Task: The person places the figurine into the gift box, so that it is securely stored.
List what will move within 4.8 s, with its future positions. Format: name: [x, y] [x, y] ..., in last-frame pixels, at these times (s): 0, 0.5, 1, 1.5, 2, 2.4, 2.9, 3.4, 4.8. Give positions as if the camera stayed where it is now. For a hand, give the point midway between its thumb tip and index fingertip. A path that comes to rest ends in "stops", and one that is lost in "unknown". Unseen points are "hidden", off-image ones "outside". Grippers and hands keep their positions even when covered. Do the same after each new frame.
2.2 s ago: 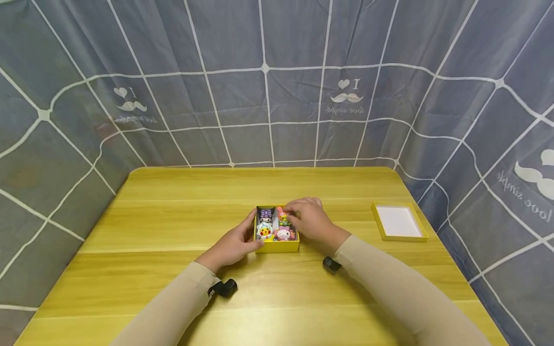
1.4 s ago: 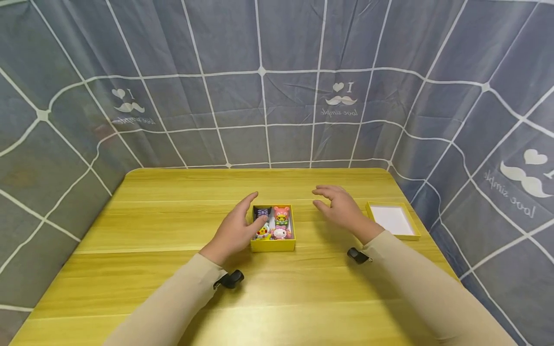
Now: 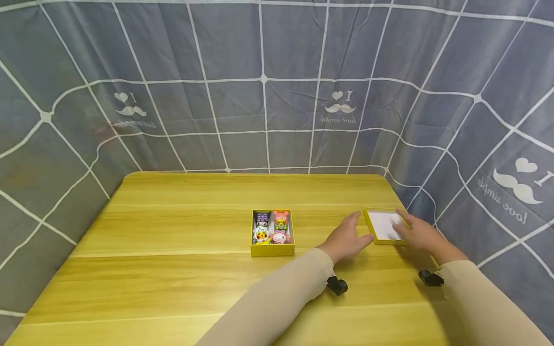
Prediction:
yellow gift box lid with white interior: [387, 227] [388, 227] [388, 227] [385, 227] [382, 229] [381, 226] [376, 211] [357, 197] [283, 195]
right hand: [393, 217] [401, 223] [407, 226] [403, 229] [401, 229] [402, 225] [397, 211] [378, 194] [302, 190]

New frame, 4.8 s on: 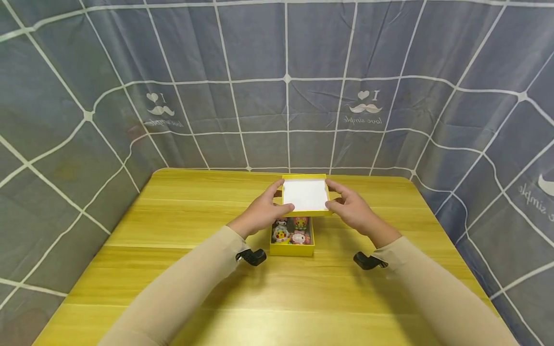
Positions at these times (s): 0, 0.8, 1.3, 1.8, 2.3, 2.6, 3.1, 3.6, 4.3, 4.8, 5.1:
yellow gift box lid with white interior: [306, 195] [296, 199] [297, 202] [296, 204] [297, 204] [296, 205] [296, 202] [296, 198] stops
left hand: [287, 192] [275, 192] stops
right hand: [323, 191] [315, 190] [314, 189] [314, 188] [315, 186] [315, 185] [317, 182] [317, 182] [317, 187] stops

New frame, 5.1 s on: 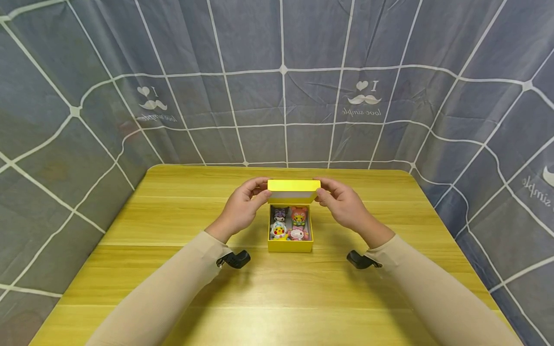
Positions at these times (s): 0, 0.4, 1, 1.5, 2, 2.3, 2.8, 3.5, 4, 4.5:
yellow gift box lid with white interior: [293, 191] [293, 189] [293, 191] [292, 189] [292, 188] [292, 193] [292, 202] [291, 210] [290, 213] [290, 216]
left hand: [268, 186] [268, 186] [270, 189] [271, 195] [271, 192] [271, 194] [273, 202] [272, 208] [272, 211] [272, 214]
right hand: [312, 185] [310, 189] [310, 193] [312, 191] [310, 191] [309, 194] [307, 200] [305, 207] [304, 211] [304, 213]

